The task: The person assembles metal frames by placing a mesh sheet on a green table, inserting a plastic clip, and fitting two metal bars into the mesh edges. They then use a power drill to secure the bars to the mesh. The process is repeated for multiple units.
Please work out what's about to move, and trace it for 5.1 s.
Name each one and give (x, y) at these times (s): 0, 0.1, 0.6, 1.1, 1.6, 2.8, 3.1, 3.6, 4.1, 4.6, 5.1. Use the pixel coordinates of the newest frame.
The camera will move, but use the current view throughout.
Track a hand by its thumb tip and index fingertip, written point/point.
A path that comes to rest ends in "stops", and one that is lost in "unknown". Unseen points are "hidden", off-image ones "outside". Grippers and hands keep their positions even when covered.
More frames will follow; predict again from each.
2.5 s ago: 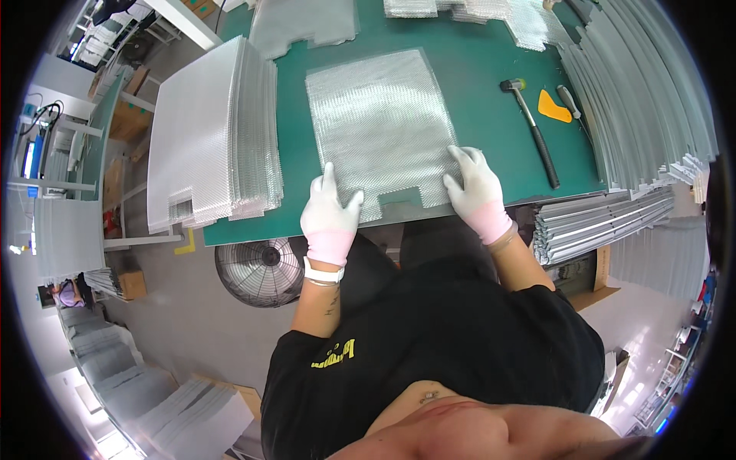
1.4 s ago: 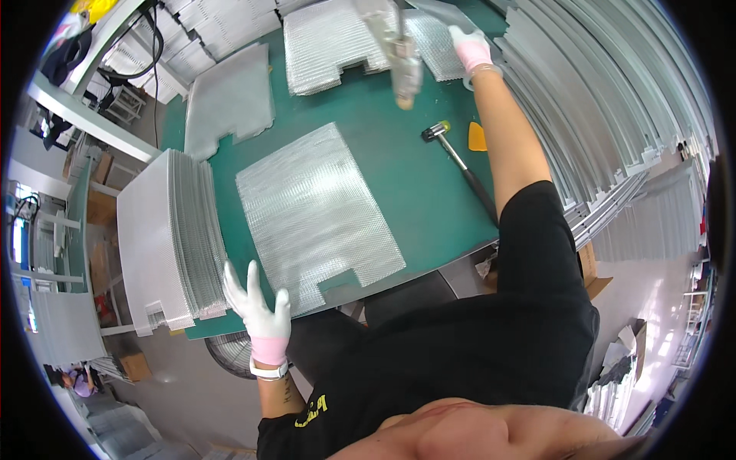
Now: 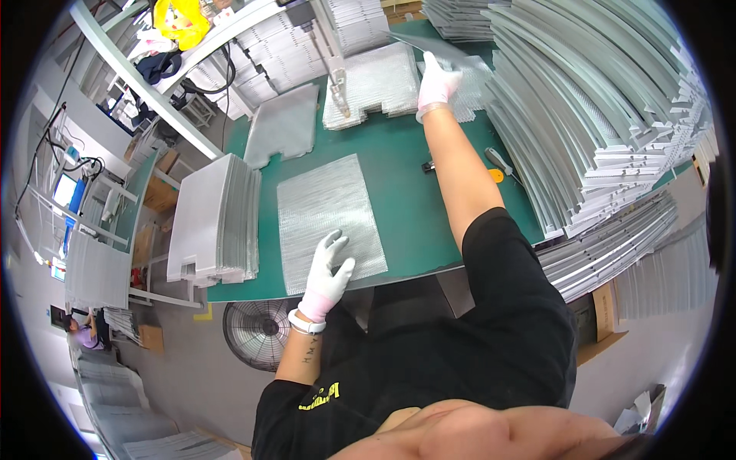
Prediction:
notched metal mesh sheet: (443, 53) (423, 53) (424, 51) (339, 131) (313, 218) (331, 230) stops
left hand: (352, 265)/(345, 241) (351, 267)/(344, 243) (357, 251)/(354, 227) (313, 156)/(327, 144) (302, 265)/(267, 240) (309, 271)/(301, 247) (303, 265)/(293, 244) (246, 333)/(235, 324) (287, 312)/(270, 289) (310, 307)/(290, 285) (264, 342)/(246, 341)
right hand: (422, 52)/(451, 59) (432, 51)/(452, 63) (421, 54)/(452, 51) (348, 215)/(370, 157) (382, 254)/(383, 213) (326, 300)/(331, 293) (288, 380)/(286, 374) (282, 373)/(274, 367) (334, 298)/(328, 277) (334, 298)/(322, 286) (359, 327)/(346, 319)

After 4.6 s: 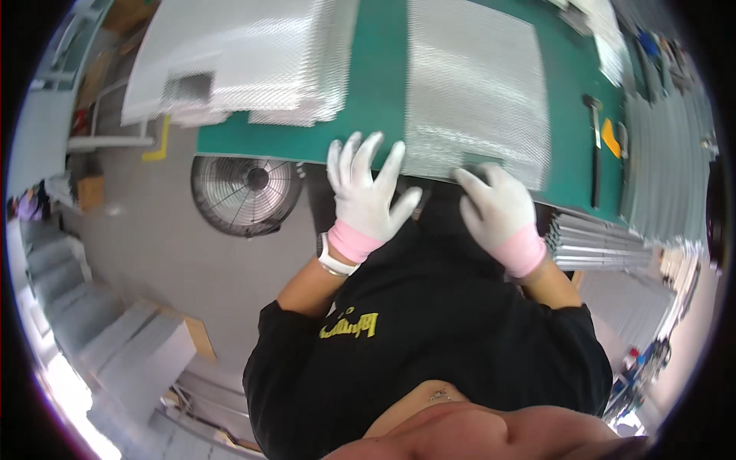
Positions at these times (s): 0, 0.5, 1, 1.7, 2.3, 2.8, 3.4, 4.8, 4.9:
round wire floor fan: (247, 192) (247, 189) (241, 191) (240, 200) (235, 191) (260, 181) stops
small bunch of olive plastic clips: hidden hidden hidden hidden hidden hidden hidden (511, 285) (528, 281)
left hand: (417, 190)/(397, 146) (245, 195)/(218, 191) (241, 205)/(220, 199) (247, 233)/(257, 231) (236, 233)/(242, 231) (294, 223)/(308, 225) (280, 208)/(288, 209) (336, 191)/(329, 179) (374, 198)/(370, 180)
right hand: (471, 195)/(464, 172) (474, 238)/(467, 225) (502, 250)/(502, 242) (507, 295)/(508, 292) (512, 292)/(514, 289) (501, 289)/(502, 288) (513, 296)/(512, 291) (511, 287)/(515, 284) (526, 284)/(532, 277)

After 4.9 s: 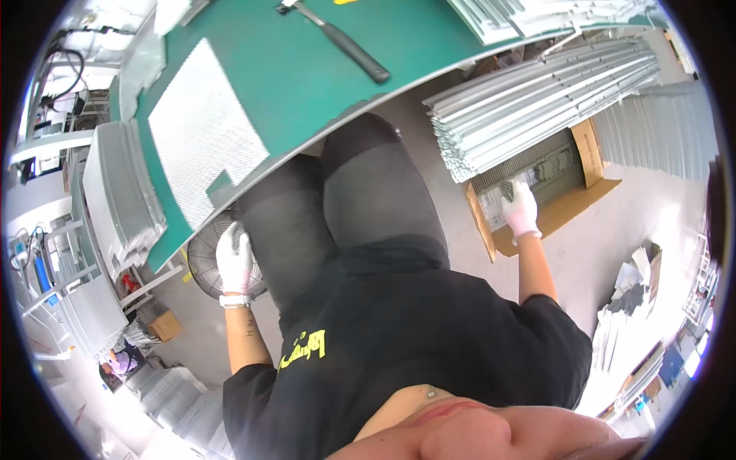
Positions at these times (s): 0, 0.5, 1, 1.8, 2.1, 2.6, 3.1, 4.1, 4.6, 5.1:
notched metal mesh sheet: (205, 130) (205, 130) (212, 141) (205, 147) stops
small bunch of olive plastic clips: (507, 191) (404, 14) (387, 19) stops
large bunch of olive plastic clips: hidden hidden hidden hidden hidden (526, 191) (521, 191) (221, 116) outside (119, 117)
left hand: (244, 237)/(239, 226) (199, 198)/(184, 182) (218, 218)/(200, 201) (170, 240)/(156, 231) (168, 237)/(151, 233) (184, 242)/(156, 237) (175, 241)/(154, 234) (181, 230)/(182, 216) (189, 224)/(194, 211) (207, 242)/(225, 227)
right hand: (503, 197)/(507, 184) (395, 19)/outside (421, 12)/outside (506, 208)/(526, 193) (505, 208)/(522, 197) (512, 200)/(536, 187) (510, 206)/(527, 183) (379, 102)/(344, 41) outside (274, 15)/(270, 3)

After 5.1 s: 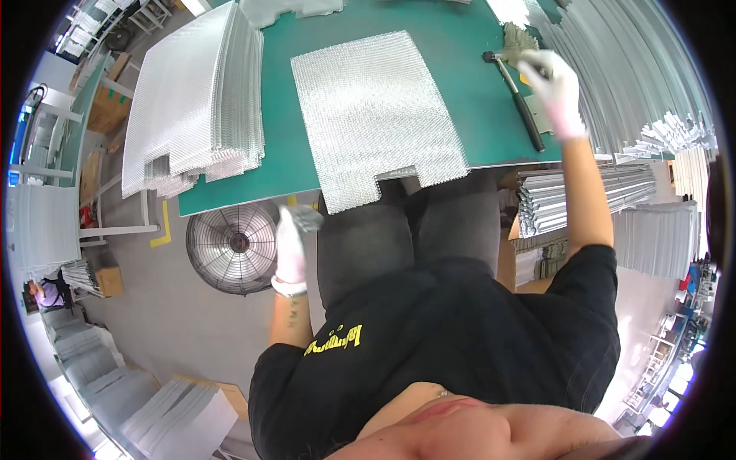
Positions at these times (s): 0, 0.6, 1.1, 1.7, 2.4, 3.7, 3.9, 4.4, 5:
olive plastic clip: hidden (398, 248) (383, 243) (415, 214) (407, 201) (395, 206) (395, 207) (394, 206) (394, 200)
left hand: (288, 209)/(311, 203) (370, 241)/(377, 235) (339, 192)/(347, 187) (368, 205)/(382, 205) (370, 199)/(381, 195) (384, 207)/(394, 206) (383, 207)/(393, 207) (383, 207)/(393, 205) (381, 203)/(393, 200)
right hand: (523, 76)/(522, 66) (399, 252)/(398, 229) (381, 216)/(391, 202) (420, 213)/(411, 211) (411, 201)/(409, 208) (426, 185)/(421, 196) (424, 185)/(420, 195) stops

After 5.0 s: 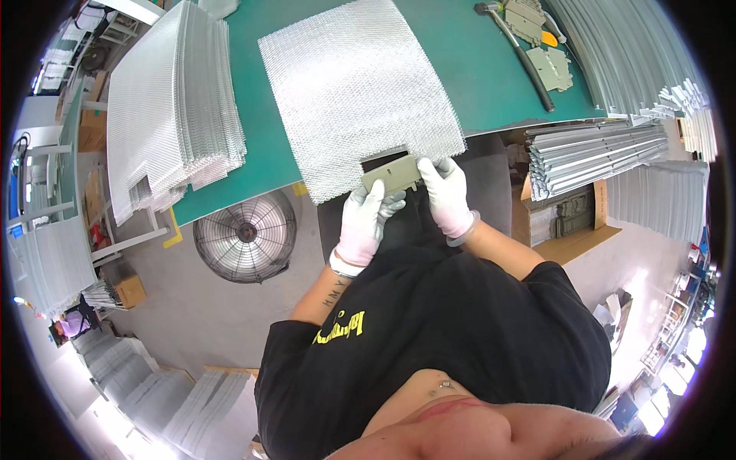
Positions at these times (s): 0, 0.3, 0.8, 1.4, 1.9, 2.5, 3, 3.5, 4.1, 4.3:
notched metal mesh sheet: (359, 95) (361, 95) (383, 108) (382, 111) (381, 113) (380, 115) (380, 114) (370, 66) stops
olive plastic clip: (391, 176) (393, 177) (446, 184) (443, 173) (442, 172) (447, 174) (442, 172) (421, 149) (393, 121) (393, 121)
left hand: (377, 181)/(390, 176) (389, 230)/(390, 232) (425, 152)/(423, 106) (427, 149)/(420, 105) unknown
right hand: (420, 160)/(419, 165) (401, 184)/(388, 185) (454, 166)/(437, 164) (447, 158)/(433, 158) (437, 155)/(425, 156) (448, 157)/(436, 159) (447, 152)/(430, 154) (538, 170)/(534, 160) (563, 175)/(560, 173) (562, 180)/(560, 179)

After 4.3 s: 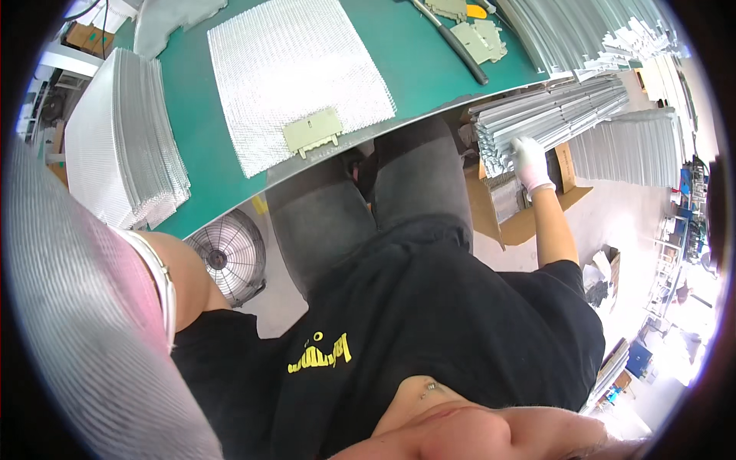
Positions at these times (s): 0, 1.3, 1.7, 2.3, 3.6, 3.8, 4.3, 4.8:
long metal frame bar: hidden hidden hidden hidden hidden hidden (437, 177) (303, 248)
left hand: (150, 191)/(133, 170) (169, 119)/(159, 113) (179, 113)/(168, 108) (272, 92)/(260, 80) (293, 111)/(276, 92) (296, 121)/(275, 98) (420, 196)/(419, 164) (136, 299)/(165, 274)
right hand: (517, 150)/(515, 148) (368, 294)/(351, 267) (366, 309)/(348, 282) (393, 358)/(376, 335) (523, 128)/(509, 122) (504, 140)/(496, 130) (440, 186)/(433, 177) (558, 134)/(533, 123)

